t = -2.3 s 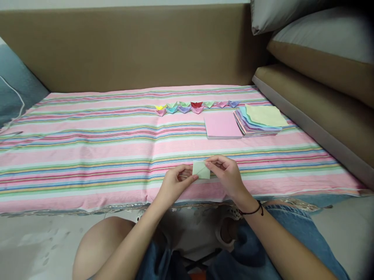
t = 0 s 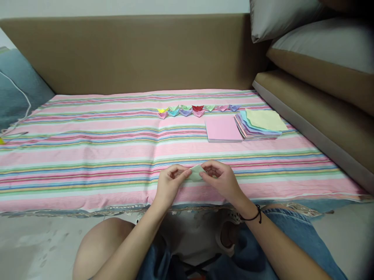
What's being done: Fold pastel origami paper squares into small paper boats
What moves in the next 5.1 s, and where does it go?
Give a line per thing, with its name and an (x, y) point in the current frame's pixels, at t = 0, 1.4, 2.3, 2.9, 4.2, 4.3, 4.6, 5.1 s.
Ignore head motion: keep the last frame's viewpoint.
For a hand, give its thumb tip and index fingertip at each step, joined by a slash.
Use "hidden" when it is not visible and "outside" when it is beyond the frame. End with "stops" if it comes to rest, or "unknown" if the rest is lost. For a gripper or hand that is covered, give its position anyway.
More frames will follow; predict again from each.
pale green folded origami paper: (196, 173) (194, 176) (192, 175) (192, 172) (195, 182) (196, 174) stops
left hand: (192, 171)/(191, 172) (199, 186)/(196, 173) (191, 173)/(195, 176) (194, 175)/(196, 174) (194, 172)/(188, 165) (194, 172)/(192, 171) (196, 183)/(197, 175) (194, 177)/(195, 175)

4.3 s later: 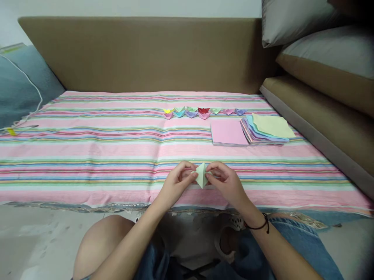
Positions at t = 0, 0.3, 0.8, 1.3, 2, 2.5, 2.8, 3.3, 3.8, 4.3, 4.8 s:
left hand: (199, 175)/(197, 172) (201, 185)/(202, 177) (199, 179)/(199, 178) (200, 179)/(196, 177) (202, 178)/(197, 179) (202, 177)/(196, 178) (198, 171)/(198, 175) (201, 177)/(198, 176) stops

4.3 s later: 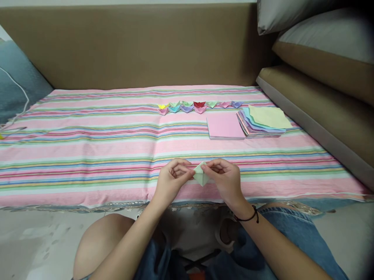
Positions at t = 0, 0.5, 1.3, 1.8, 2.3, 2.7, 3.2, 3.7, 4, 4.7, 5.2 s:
pale green folded origami paper: (201, 174) (201, 175) (203, 172) (202, 173) (199, 171) (200, 172) (203, 171) (194, 166) (197, 170) (196, 167) (199, 171)
left hand: (196, 171)/(191, 165) (197, 173)/(188, 163) (197, 171)/(183, 162) (197, 171)/(177, 162) (197, 172)/(181, 157) (200, 174)/(184, 156) (195, 170)/(193, 162) (193, 168)/(185, 159) (194, 171)/(186, 159) (194, 170)/(187, 158) (196, 179)/(197, 165)
right hand: (203, 166)/(207, 168) (201, 168)/(206, 168) (198, 171)/(210, 156) (200, 172)/(211, 157) (199, 172)/(210, 156) (199, 173)/(210, 157) (204, 170)/(207, 161) (209, 167)/(200, 167) (201, 171)/(200, 163) (201, 166)/(206, 156) (203, 171)/(209, 164)

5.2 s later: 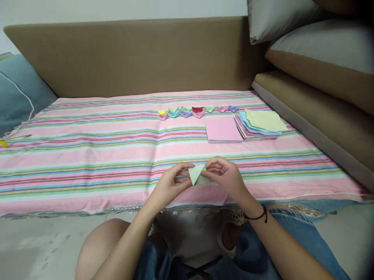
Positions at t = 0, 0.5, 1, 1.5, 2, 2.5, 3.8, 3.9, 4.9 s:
left hand: (195, 182)/(196, 168) (194, 177)/(195, 175) (197, 179)/(193, 174) (196, 174)/(192, 174) (197, 174)/(194, 174) (197, 174)/(194, 174) (197, 172)/(195, 176) stops
right hand: (202, 174)/(207, 167) (202, 172)/(201, 170) (199, 172)/(200, 172) (202, 168)/(203, 169) (202, 169)/(204, 170) (202, 169)/(205, 171) (198, 172)/(210, 162) stops

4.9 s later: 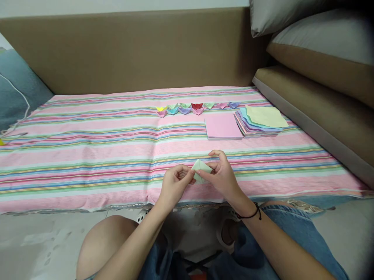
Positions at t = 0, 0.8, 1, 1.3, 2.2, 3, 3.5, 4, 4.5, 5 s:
pale green folded origami paper: (200, 170) (201, 171) (200, 170) (202, 173) (201, 167) (200, 171) (196, 167) (193, 174) (189, 169) (192, 167)
left hand: (198, 170)/(194, 175) (195, 173)/(193, 169) (195, 172)/(192, 163) (196, 177)/(198, 168) (195, 173)/(195, 170) (198, 174)/(184, 167) (194, 171)/(177, 167) (199, 175)/(195, 178) (194, 169)/(192, 171) (190, 169)/(188, 160)
right hand: (198, 170)/(210, 157) (201, 171)/(208, 158) (201, 170)/(209, 157) (203, 173)/(209, 158) (199, 171)/(209, 156) (197, 175)/(204, 161) (196, 172)/(204, 159) (196, 178)/(202, 162) (199, 170)/(204, 167) (202, 169)/(199, 161)

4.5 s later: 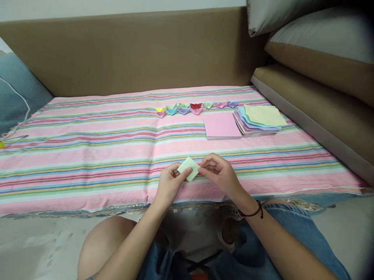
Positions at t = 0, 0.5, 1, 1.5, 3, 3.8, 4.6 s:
left hand: (193, 169)/(192, 170) (189, 169)/(188, 159) (188, 170)/(187, 161) (191, 174)/(191, 168) (193, 172)/(195, 172) (193, 171)/(193, 166) (193, 169)/(193, 173)
right hand: (199, 169)/(203, 166) (201, 168)/(198, 161) (200, 170)/(197, 164) (202, 169)/(200, 168) (199, 173)/(199, 169) (200, 169)/(200, 171) (197, 170)/(196, 173)

